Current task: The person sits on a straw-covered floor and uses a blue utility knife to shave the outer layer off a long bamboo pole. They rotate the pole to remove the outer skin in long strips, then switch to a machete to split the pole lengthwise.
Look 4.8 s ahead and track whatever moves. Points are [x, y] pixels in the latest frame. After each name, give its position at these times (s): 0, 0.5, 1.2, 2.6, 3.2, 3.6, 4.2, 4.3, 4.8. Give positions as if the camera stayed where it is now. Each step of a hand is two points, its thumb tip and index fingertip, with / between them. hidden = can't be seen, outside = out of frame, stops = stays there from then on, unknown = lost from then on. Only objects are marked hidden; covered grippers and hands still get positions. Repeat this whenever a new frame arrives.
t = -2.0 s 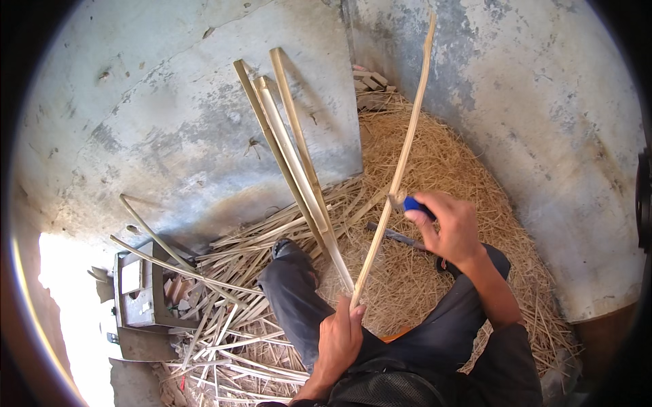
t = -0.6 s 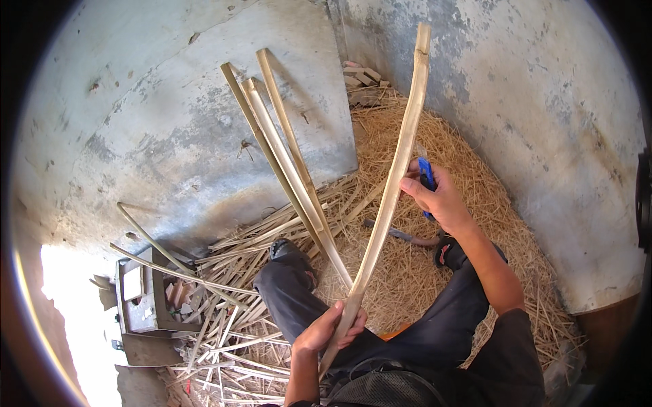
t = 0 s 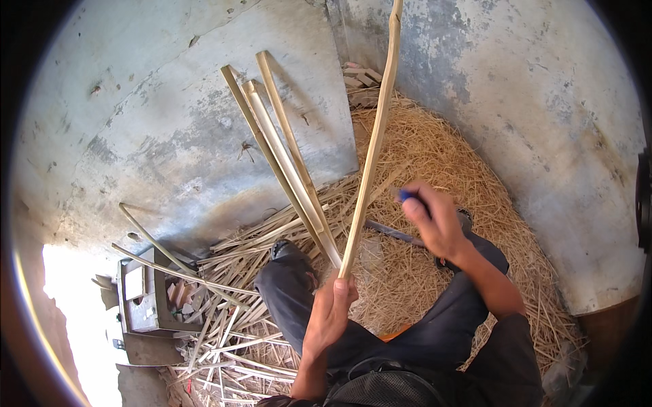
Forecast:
long split bamboo strip: [365, 193] [361, 191] [360, 189] [356, 188] [360, 203] [388, 229] [356, 225] [367, 217] [394, 207]
blue utility knife: [413, 200] [374, 267] [367, 264] [363, 255] [382, 212] [443, 132] [404, 193] [395, 210] [427, 191]
left hand: [340, 277]/[354, 287] [382, 277]/[356, 267] [369, 265]/[348, 252] [353, 261]/[346, 260] [347, 280]/[341, 277] [349, 317]/[346, 317] [327, 307]/[331, 307] [335, 303]/[338, 302] [350, 296]/[348, 293]
right hand: [402, 206]/[401, 200] [368, 279]/[371, 257] [365, 272]/[367, 255] [362, 261]/[366, 247] [372, 219]/[384, 205] [428, 128]/[433, 126] [385, 197]/[385, 193] [374, 214]/[372, 205] [404, 190]/[396, 185]

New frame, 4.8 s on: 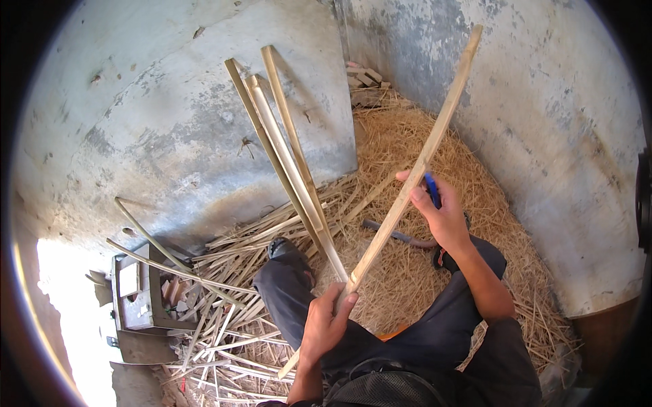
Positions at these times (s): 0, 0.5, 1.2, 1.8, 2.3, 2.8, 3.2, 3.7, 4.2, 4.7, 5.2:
long split bamboo strip: [399, 206] [381, 188] [380, 189] [376, 201] [376, 210] [383, 229] [358, 232] [352, 195] [364, 194] [367, 192] [371, 195]
blue utility knife: [433, 190] [381, 266] [387, 247] [389, 235] [405, 203] [449, 117] [443, 167] [377, 259] [363, 273] [366, 268] [373, 258]
left hand: [353, 295]/[350, 292] [359, 281]/[351, 274] [356, 282]/[349, 281] [350, 294]/[342, 292] [346, 309]/[337, 308] [345, 330]/[337, 328] [319, 319]/[332, 334] [324, 285]/[342, 299] [341, 287]/[349, 291] [345, 287]/[349, 289] [345, 292]/[348, 300]
right hand: [411, 189]/[402, 185] [370, 280]/[380, 258] [375, 262]/[384, 246] [379, 245]/[391, 230] [394, 209]/[404, 195] [438, 105]/[443, 104] [436, 165]/[443, 168] [367, 270]/[374, 249] [356, 285]/[362, 264] [356, 280]/[368, 261] [364, 270]/[376, 251]

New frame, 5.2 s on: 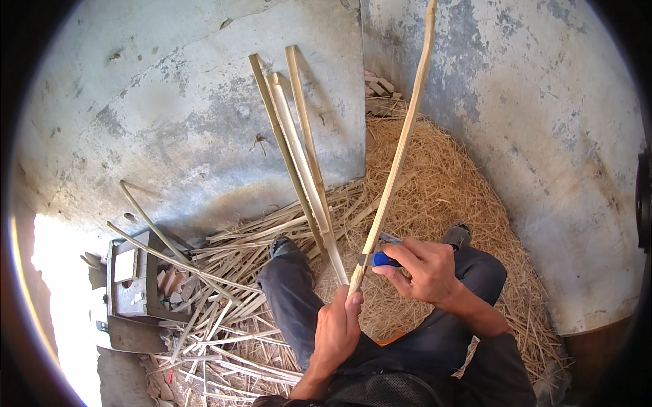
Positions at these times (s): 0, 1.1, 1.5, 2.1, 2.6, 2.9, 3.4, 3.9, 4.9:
long split bamboo strip: [386, 199] [402, 205] [404, 201] [404, 228] [376, 242] [385, 222] [404, 222] [396, 217] [396, 202]
blue utility knife: [386, 259] [431, 210] [422, 221] [448, 188] [460, 178] [432, 205] [435, 208] [439, 201] [397, 253]
left hand: [355, 291]/[356, 300] [343, 295]/[355, 292] [378, 247]/[391, 259] [370, 288]/[373, 301] [340, 302]/[353, 327] [340, 293]/[353, 323] [354, 288]/[381, 314] [350, 298]/[355, 319] [369, 275]/[367, 278]
right hand: [376, 271]/[389, 253] [415, 217]/[428, 203] [409, 229]/[422, 214] [436, 194]/[443, 184] [447, 176]/[449, 176] [415, 210]/[408, 204] [418, 209]/[400, 201] [434, 198]/[427, 185] [388, 262]/[396, 244]

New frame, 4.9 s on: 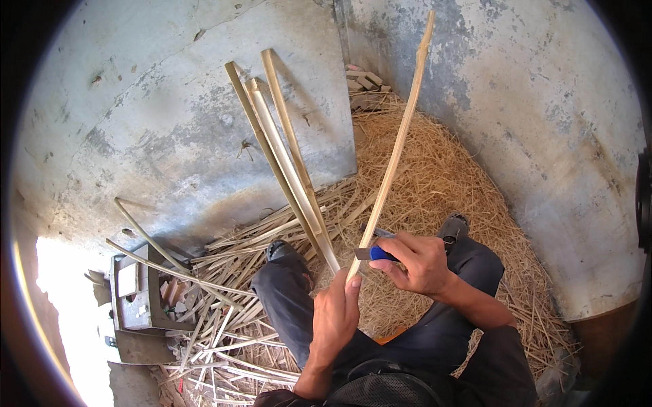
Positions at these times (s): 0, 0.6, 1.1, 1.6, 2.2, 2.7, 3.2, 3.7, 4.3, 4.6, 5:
long split bamboo strip: [380, 201] [379, 207] [378, 214] [381, 236] [366, 246] [386, 216] [412, 211] [387, 197] [379, 192] [377, 190] [389, 200]
blue utility knife: [382, 254] [384, 248] [386, 246] [418, 198] [461, 143] [418, 200] [464, 172] [426, 216] [378, 269] [375, 268] [408, 226]
left hand: [356, 278]/[355, 280] [353, 284]/[352, 287] [351, 291]/[347, 297] [347, 313]/[343, 319] [322, 324]/[332, 344] [341, 294]/[356, 323] [357, 314]/[365, 312] [357, 294]/[352, 304] [357, 287]/[361, 285] [360, 281]/[355, 273] [359, 288]/[362, 298]
right hand: [374, 265]/[380, 245] [375, 259]/[384, 240] [377, 255]/[386, 239] [405, 203]/[413, 190] [455, 141]/[444, 144] [397, 203]/[384, 195] [439, 163]/[428, 159] [415, 223]/[413, 214] [372, 280]/[375, 259] [368, 280]/[374, 259] [391, 236]/[400, 219]

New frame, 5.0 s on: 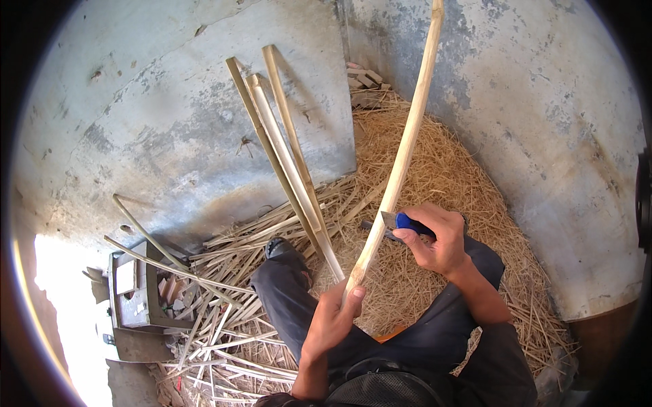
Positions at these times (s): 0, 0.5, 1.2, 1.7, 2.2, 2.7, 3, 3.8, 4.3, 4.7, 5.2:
long split bamboo strip: [390, 197] [378, 190] [389, 204] [377, 192] [379, 193] [382, 203] [384, 215] [369, 220] [373, 189] [392, 193] [393, 195]
blue utility knife: [410, 223] [375, 263] [428, 200] [384, 250] [379, 252] [399, 224] [418, 197] [440, 196] [395, 252] [391, 254] [399, 247]
left hand: [360, 286]/[363, 296] [347, 276]/[356, 294] [353, 294]/[357, 310] [356, 276]/[353, 276] [354, 275]/[352, 274] [353, 291]/[345, 298] [351, 306]/[343, 311] [342, 318]/[327, 326] [355, 290]/[335, 297] [366, 292]/[345, 300] [363, 294]/[347, 304]
right hand: [393, 234]/[402, 216] [369, 273]/[373, 253] [412, 202]/[419, 189] [373, 261]/[381, 241] [371, 263]/[378, 245] [388, 231]/[395, 217] [402, 203]/[409, 191] [433, 200]/[437, 195] [383, 263]/[390, 244] [378, 264]/[387, 245] [386, 257]/[396, 238]

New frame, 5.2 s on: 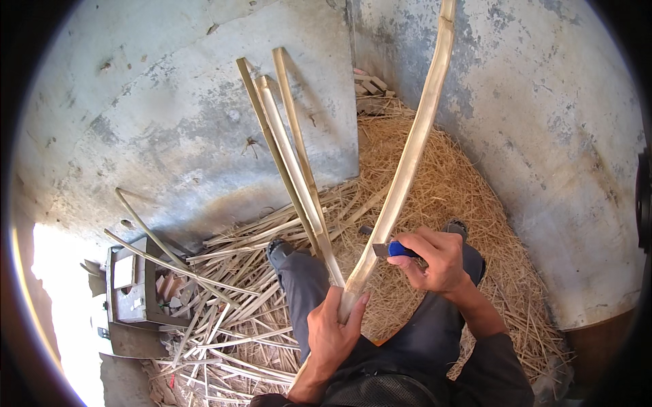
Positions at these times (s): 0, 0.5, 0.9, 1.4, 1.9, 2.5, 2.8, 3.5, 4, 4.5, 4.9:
long split bamboo strip: [396, 199] [393, 222] [385, 231] [390, 207] [388, 211] [384, 216] [383, 228] [373, 243] [393, 215] [399, 213] [406, 213]
blue utility knife: [401, 249] [436, 198] [468, 174] [384, 268] [386, 266] [397, 248] [422, 208] [458, 147] [420, 198] [422, 203] [428, 207]
left hand: [364, 296]/[348, 305] [360, 315]/[341, 322] [351, 326]/[332, 333] [360, 306]/[340, 314] [357, 310]/[341, 318] [354, 318]/[335, 326] [351, 329]/[331, 338] [341, 346]/[327, 352] [362, 315]/[355, 313] outside unknown
right hand: [389, 259]/[398, 241] [423, 200]/[428, 192] [454, 173]/[456, 170] [374, 279]/[385, 262] [377, 275]/[387, 261] [386, 255]/[397, 240] [409, 210]/[417, 200] [443, 144]/[446, 145] [415, 180]/[391, 187] [421, 180]/[398, 187] [430, 181]/[406, 188]

